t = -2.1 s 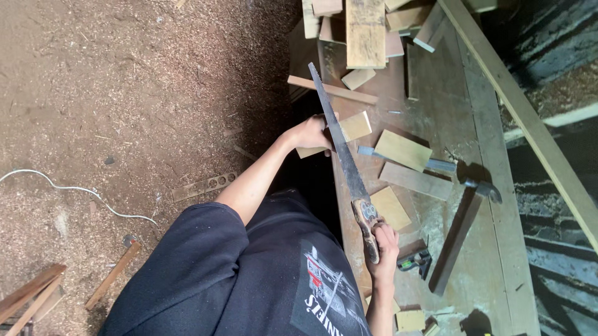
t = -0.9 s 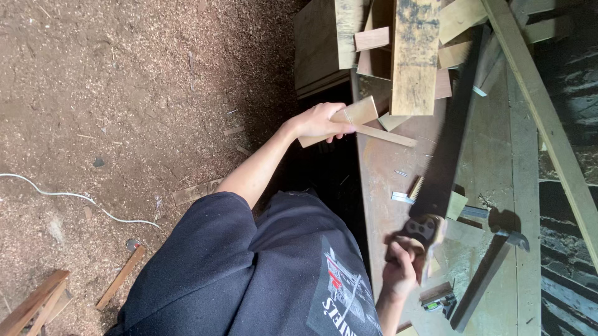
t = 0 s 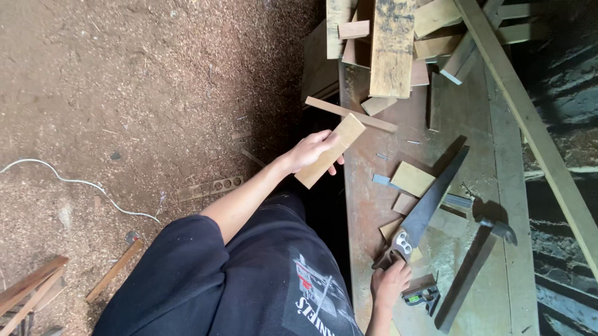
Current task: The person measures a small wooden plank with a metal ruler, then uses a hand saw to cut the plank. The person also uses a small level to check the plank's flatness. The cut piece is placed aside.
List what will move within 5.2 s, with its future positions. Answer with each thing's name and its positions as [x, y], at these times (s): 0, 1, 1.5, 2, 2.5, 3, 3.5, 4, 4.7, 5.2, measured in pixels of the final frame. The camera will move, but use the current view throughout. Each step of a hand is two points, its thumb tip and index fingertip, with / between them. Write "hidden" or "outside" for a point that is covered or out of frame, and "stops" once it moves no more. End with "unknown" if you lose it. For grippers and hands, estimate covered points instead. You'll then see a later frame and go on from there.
hand saw: [425, 210] [494, 242] stops
small wooden plank: [330, 150] [382, 186] [399, 197] [407, 194] [412, 196] [410, 202] [426, 226] [438, 255] [450, 276] [450, 272]
left hand: [337, 134]/[343, 144] [373, 134]/[368, 129] [400, 88]/[380, 89] [401, 94]/[385, 94] [400, 97]/[382, 96] [406, 87]/[386, 63] [435, 199]/[444, 178] [445, 247]/[449, 238] [430, 258]/[465, 268] [428, 259]/[461, 260]
right hand: [382, 270]/[395, 260] [362, 200]/[376, 194] [378, 204]/[395, 202] [385, 200]/[404, 200] [389, 201]/[410, 200] [387, 206]/[407, 205] [404, 231]/[434, 230] [415, 268]/[447, 272] [438, 290]/[468, 292] [441, 287]/[469, 285]

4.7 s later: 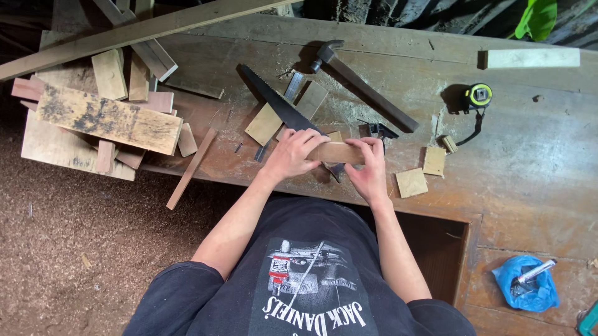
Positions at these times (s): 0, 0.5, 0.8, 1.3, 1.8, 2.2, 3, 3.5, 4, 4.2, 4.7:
hand saw: [292, 116] [292, 116] [292, 116] [292, 116] [292, 116] [292, 116] [292, 116] [292, 116] [292, 116] [292, 116] [309, 121]
small wooden plank: [335, 152] [331, 151] [328, 152] [326, 151] [316, 151] [308, 154] [294, 154] [297, 150] [314, 152] [313, 152] [285, 129]
left hand: [318, 164]/[327, 138] [318, 166]/[320, 139] [316, 168]/[319, 140] [313, 168]/[316, 140] [305, 167]/[307, 140] [290, 163]/[294, 140] [277, 156]/[286, 135] [280, 153]/[287, 134] [291, 161]/[302, 131] [292, 163]/[302, 138] [288, 146]/[284, 138]
right hand: [348, 164]/[349, 141] [346, 161]/[343, 138] [345, 162]/[341, 138] [342, 162]/[338, 138] [333, 162]/[328, 138] [317, 167]/[317, 143] [298, 169]/[311, 149] [309, 165]/[320, 150] [322, 167]/[333, 143] [318, 167]/[332, 137] [359, 171]/[354, 152]

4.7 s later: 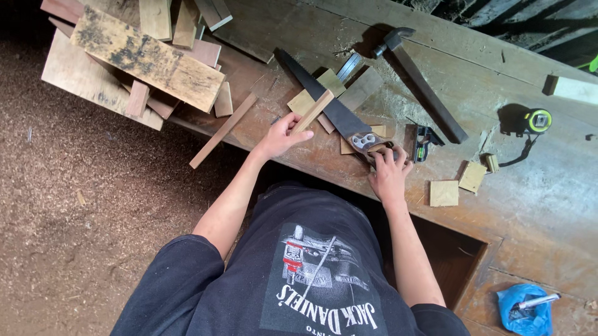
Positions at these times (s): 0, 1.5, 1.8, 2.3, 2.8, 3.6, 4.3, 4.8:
hand saw: [336, 112] [388, 117] [374, 118] [374, 117] [373, 109] [374, 111] [374, 112] [376, 119]
small wooden plank: [310, 115] [330, 110] [331, 114] [333, 114] [333, 114] [330, 111] [332, 119] [340, 116]
left hand: [310, 134]/[307, 124] [325, 127]/[328, 99] [327, 130]/[330, 100] [325, 129]/[331, 102] [324, 126]/[331, 103] [325, 128]/[326, 101] [319, 133]/[328, 108] [326, 127]/[331, 109]
right hand: [373, 174]/[374, 154] [382, 169]/[392, 172] [372, 170]/[382, 174] [369, 171]/[381, 171] [369, 165]/[381, 169] [379, 157]/[384, 159] [367, 160]/[375, 157] [365, 165]/[377, 159]

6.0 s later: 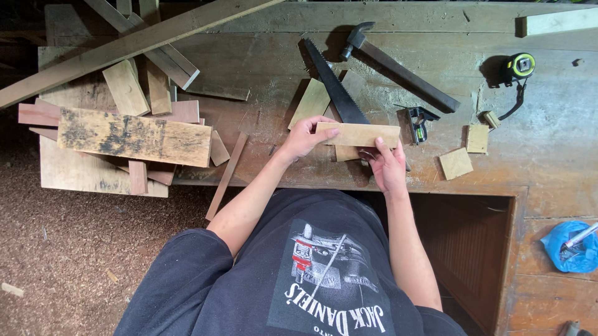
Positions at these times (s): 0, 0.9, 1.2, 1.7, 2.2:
small wooden plank: [358, 135] [316, 107] [308, 113] stops
left hand: [335, 132]/[337, 126] [299, 112]/[297, 103] [292, 119]/[291, 111] [300, 134]/[290, 111] [300, 135]/[289, 112]
right hand: [381, 141]/[382, 133] [382, 179]/[387, 160] [384, 178]/[379, 155] [379, 171]/[372, 154] [378, 174]/[370, 156]

